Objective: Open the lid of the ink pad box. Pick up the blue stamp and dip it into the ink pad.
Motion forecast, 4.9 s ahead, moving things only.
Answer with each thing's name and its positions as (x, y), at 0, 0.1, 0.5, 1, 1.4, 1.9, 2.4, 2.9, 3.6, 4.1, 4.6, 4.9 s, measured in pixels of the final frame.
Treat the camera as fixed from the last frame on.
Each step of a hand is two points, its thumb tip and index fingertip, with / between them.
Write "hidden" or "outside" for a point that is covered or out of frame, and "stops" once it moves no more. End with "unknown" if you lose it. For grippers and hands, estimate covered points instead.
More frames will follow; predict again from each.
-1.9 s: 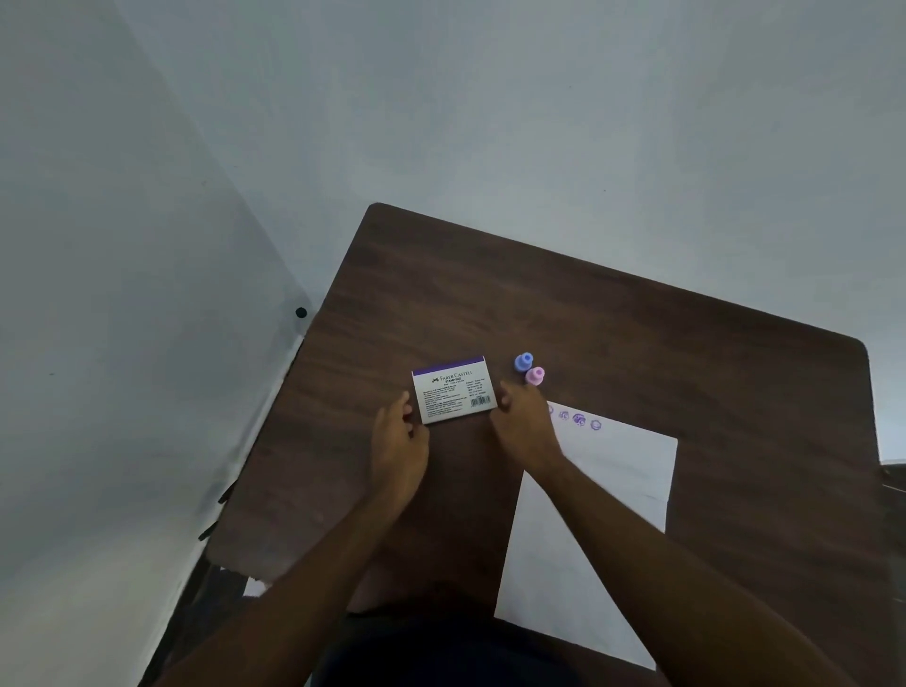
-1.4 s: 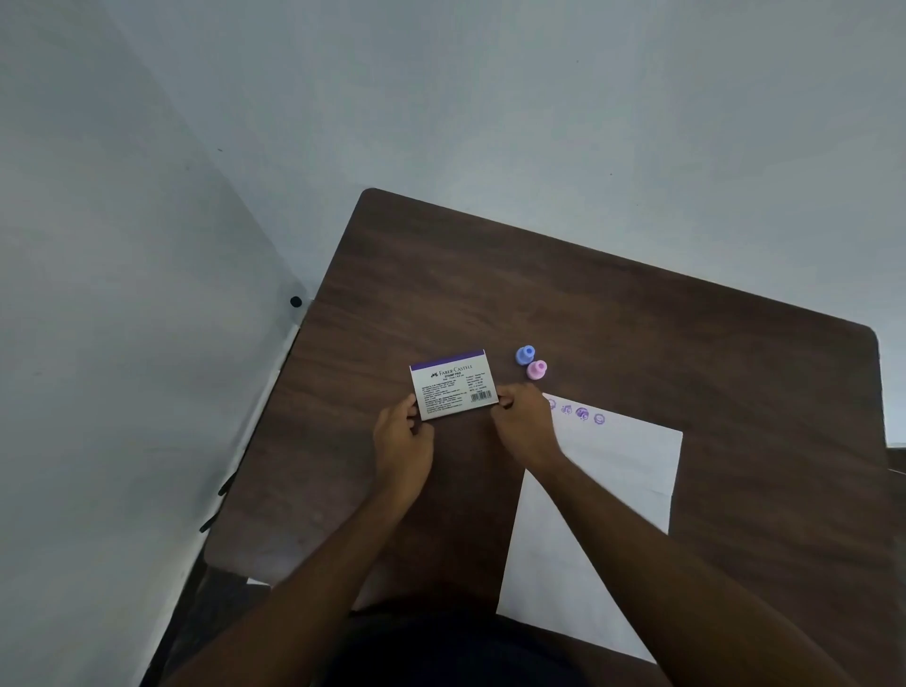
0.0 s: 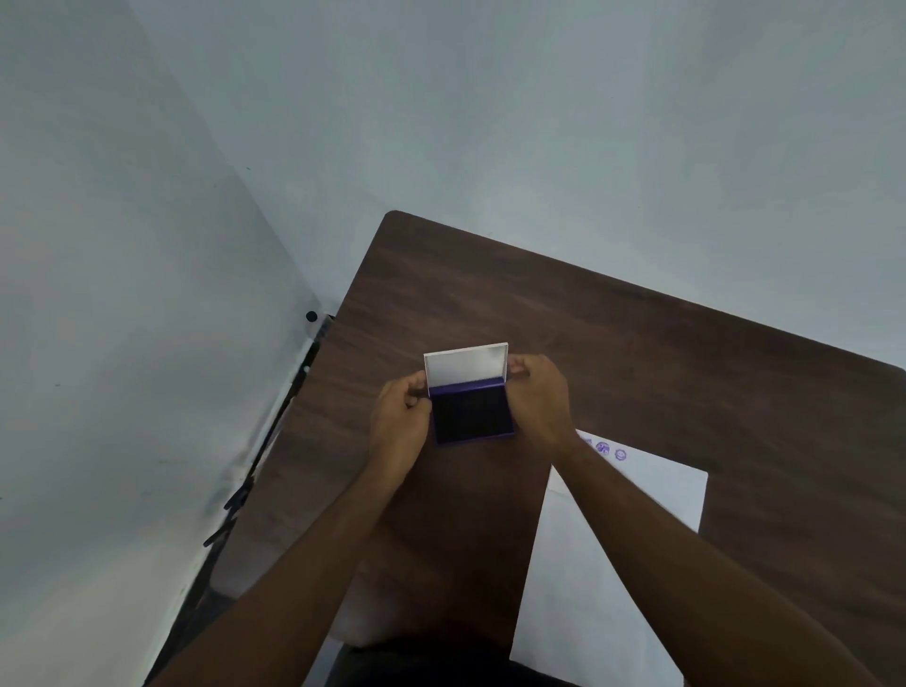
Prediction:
ink pad box with white lid: (469, 392) (467, 387) (465, 387) (465, 388) (470, 385) (471, 373) stops
blue stamp: (549, 383) (549, 383) (549, 383) (549, 383) (548, 382) (547, 381) (544, 382) (543, 375) (517, 402) (519, 403) (501, 392) (500, 387)
blue stamp cap: hidden hidden hidden hidden hidden hidden hidden (530, 377) (502, 401) (488, 399) (431, 421) (405, 424)
left hand: (426, 400)/(431, 374) (430, 395)/(430, 368) (427, 390)/(427, 365) (428, 393)/(425, 367) (450, 393)/(460, 368) (485, 405)/(494, 383) (491, 412)/(504, 394) (492, 392)/(498, 379) (503, 408)/(501, 392) (488, 405)/(490, 386) (435, 435)/(427, 409) (411, 430)/(402, 411)
right hand: (509, 371)/(499, 380) (496, 366)/(490, 368) (497, 372)/(492, 360) (495, 375)/(489, 365) (516, 371)/(512, 364) (547, 375)/(552, 381) (542, 377)/(547, 377) (539, 372)/(545, 363) (510, 409)/(512, 395) (517, 406)/(512, 395) (512, 397)/(498, 386) (513, 392)/(491, 380)

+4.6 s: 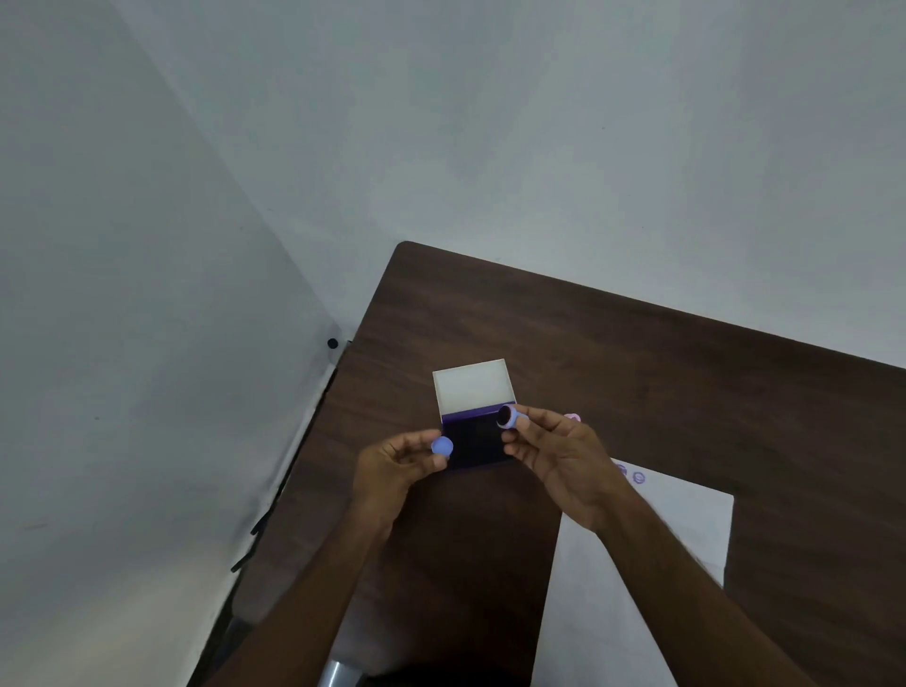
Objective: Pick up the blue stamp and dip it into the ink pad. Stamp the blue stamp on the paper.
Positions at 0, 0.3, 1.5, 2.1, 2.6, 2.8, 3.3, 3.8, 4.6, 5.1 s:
blue stamp: (508, 416) (506, 412) (512, 398) (515, 401) (514, 404) (512, 402) (514, 400) (517, 435) (498, 442) (496, 441)
blue stamp cap: (442, 446) (418, 449) hidden hidden hidden hidden hidden hidden hidden hidden
left hand: (446, 460)/(438, 434) (424, 455)/(415, 436) (512, 419)/(485, 381) (514, 421)/(501, 376) (520, 425)/(495, 382) (519, 419)/(495, 380) (519, 421)/(497, 379) (479, 468)/(460, 410) stops
right hand: (520, 421)/(506, 410) (520, 416)/(498, 404) (518, 397)/(486, 384) (518, 401)/(486, 384) (515, 400)/(482, 387) (510, 402)/(477, 386) (511, 403)/(481, 387) (520, 436)/(513, 437) (490, 459)/(496, 433) (490, 457)/(497, 433)

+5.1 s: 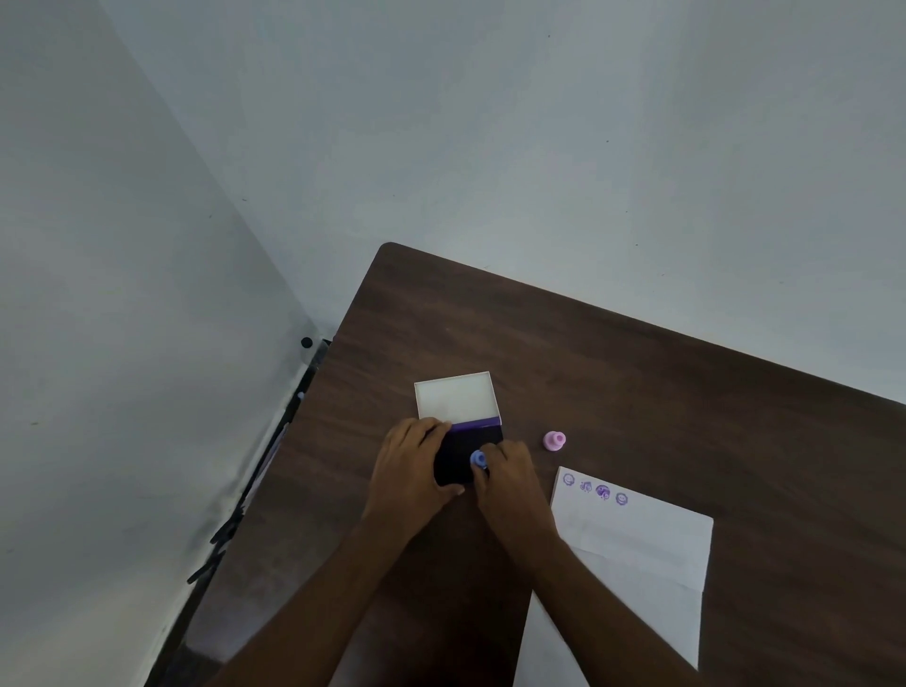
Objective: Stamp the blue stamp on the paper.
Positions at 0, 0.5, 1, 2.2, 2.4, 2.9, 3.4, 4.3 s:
blue stamp: (478, 459) (476, 459) (636, 505) (646, 507) (644, 506) (643, 505) (642, 502) (676, 509)
left hand: (464, 491)/(441, 425) (464, 496)/(441, 428) (574, 504)/(570, 475) (620, 514)/(618, 485) (619, 514)/(619, 484) (619, 514)/(618, 484) stops
right hand: (471, 476)/(479, 450) (470, 470)/(479, 455) (627, 505)/(636, 504) (631, 502)/(648, 510) (630, 503)/(645, 510) (629, 501)/(644, 507) (624, 496)/(638, 505) (667, 507)/(670, 513)

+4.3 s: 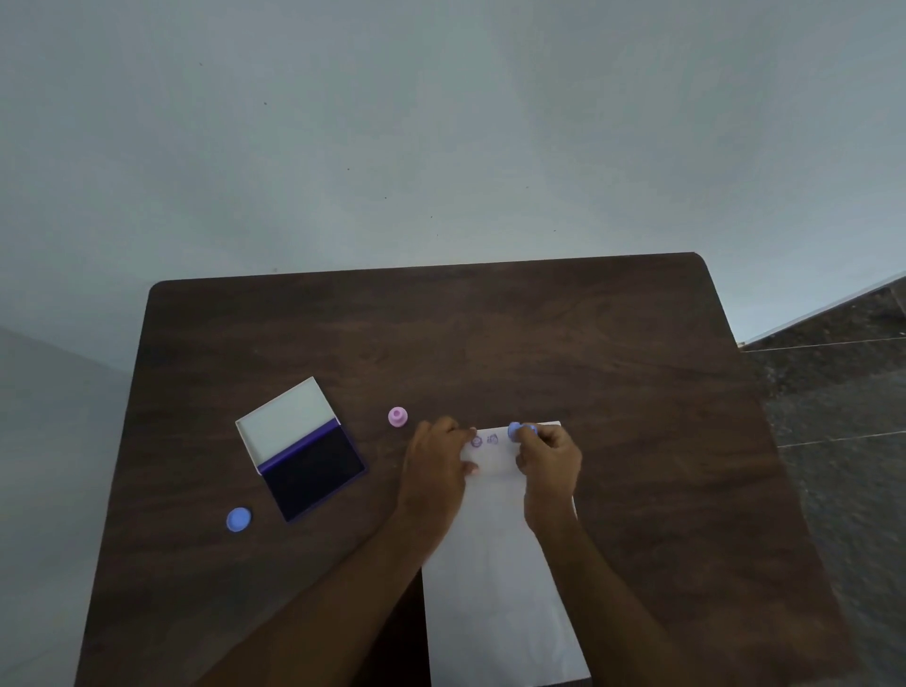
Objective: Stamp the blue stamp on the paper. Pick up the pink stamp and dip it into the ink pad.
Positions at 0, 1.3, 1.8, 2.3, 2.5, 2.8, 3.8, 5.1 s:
blue stamp: (521, 431) (465, 425) (303, 463) (263, 482) (266, 477) (273, 477) (264, 500) (257, 499)
blue stamp cap: (238, 518) (238, 518) (238, 518) (238, 518) (238, 520) (238, 518) (243, 506) (249, 501)
left hand: (478, 464)/(473, 432) (368, 486)/(356, 465) (265, 508)/(243, 493) (241, 535)/(211, 516) (251, 528)/(217, 507) (241, 519)/(226, 507) (244, 511)/(196, 472) (236, 501)/(245, 495)
right hand: (513, 432)/(517, 436) (470, 428)/(463, 424) (312, 462)/(312, 455) (271, 483)/(273, 474) (275, 478)/(277, 471) (281, 478)/(282, 471) (272, 503)/(273, 485) (269, 507)/(271, 479)

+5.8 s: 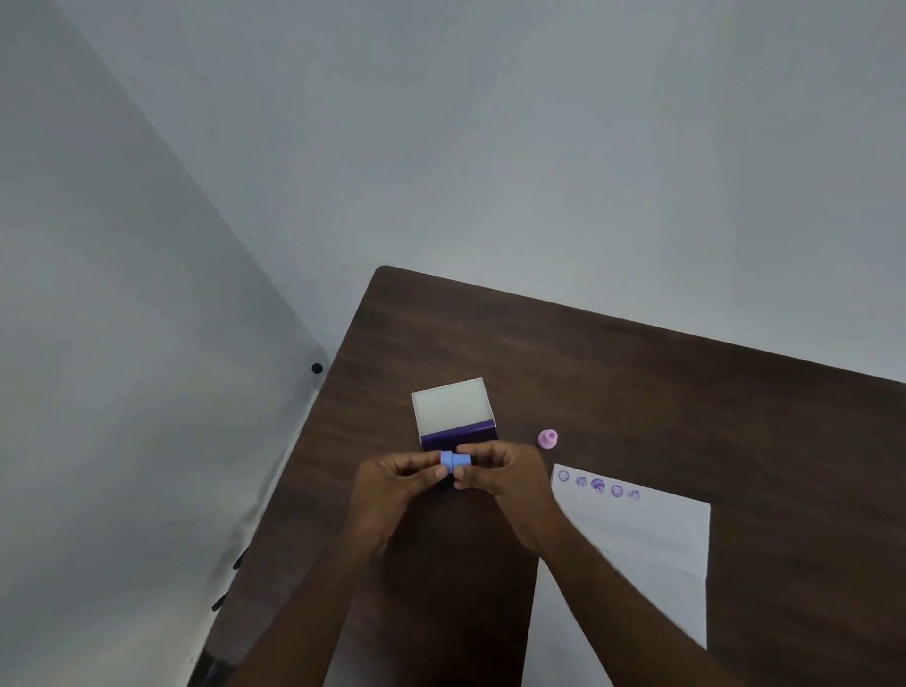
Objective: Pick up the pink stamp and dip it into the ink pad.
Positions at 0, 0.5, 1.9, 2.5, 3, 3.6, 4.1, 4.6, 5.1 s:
blue stamp: (459, 460) (543, 418) (524, 421) stops
blue stamp cap: (446, 460) (537, 424) hidden hidden hidden hidden hidden hidden hidden
pink stamp: (548, 439) hidden (548, 435) (521, 435) (519, 446) (517, 447) (486, 449) (427, 461) (435, 448)
pink stamp cap: hidden hidden hidden (511, 435) (509, 445) (495, 450) (433, 462) (388, 477) hidden
left hand: (444, 471)/(443, 453) (500, 458)/(495, 435) (490, 439)/(489, 427) (517, 430)/(514, 417) (514, 450)/(513, 428) (500, 460)/(498, 436) (438, 471)/(431, 441) (389, 488)/(378, 467) (395, 461)/(392, 452)
right hand: (456, 472)/(459, 451) (538, 419)/(541, 415) (544, 427)/(549, 435) (519, 430)/(520, 430) (519, 441)/(513, 440) (521, 444)/(513, 439) (493, 446)/(485, 440) (433, 460)/(423, 456) (446, 447)/(430, 446)

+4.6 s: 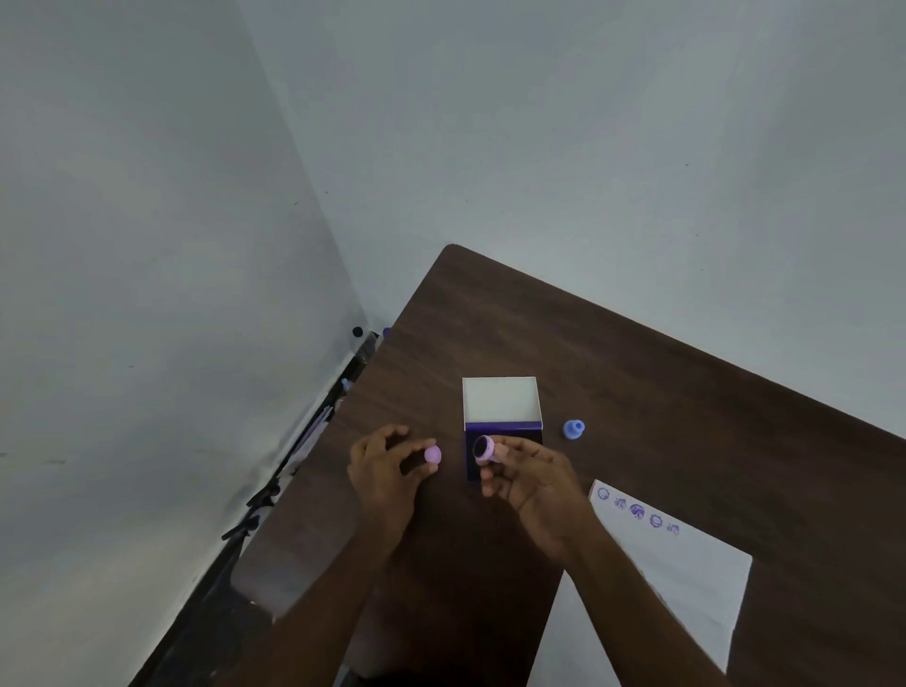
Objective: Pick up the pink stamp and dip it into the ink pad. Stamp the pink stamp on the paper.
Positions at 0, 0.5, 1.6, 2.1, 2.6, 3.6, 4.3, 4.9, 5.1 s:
pink stamp: (487, 449) (499, 439) (526, 438) (527, 455) (514, 453) (498, 463) (506, 458) (672, 528) (702, 540)
left hand: (431, 465)/(423, 443) (448, 441)/(446, 432) (526, 457)/(498, 425) (501, 470)/(490, 429) (507, 493)/(486, 424) (498, 488)/(483, 429) (502, 490)/(482, 425) (615, 525)/(614, 495) (668, 550)/(663, 508)
right hand: (491, 449)/(480, 443) (509, 440)/(490, 435) (534, 438)/(505, 421) (530, 451)/(521, 452) (508, 453)/(517, 447) (488, 468)/(502, 455) (507, 454)/(510, 454) (666, 527)/(668, 527) (698, 537)/(698, 538)

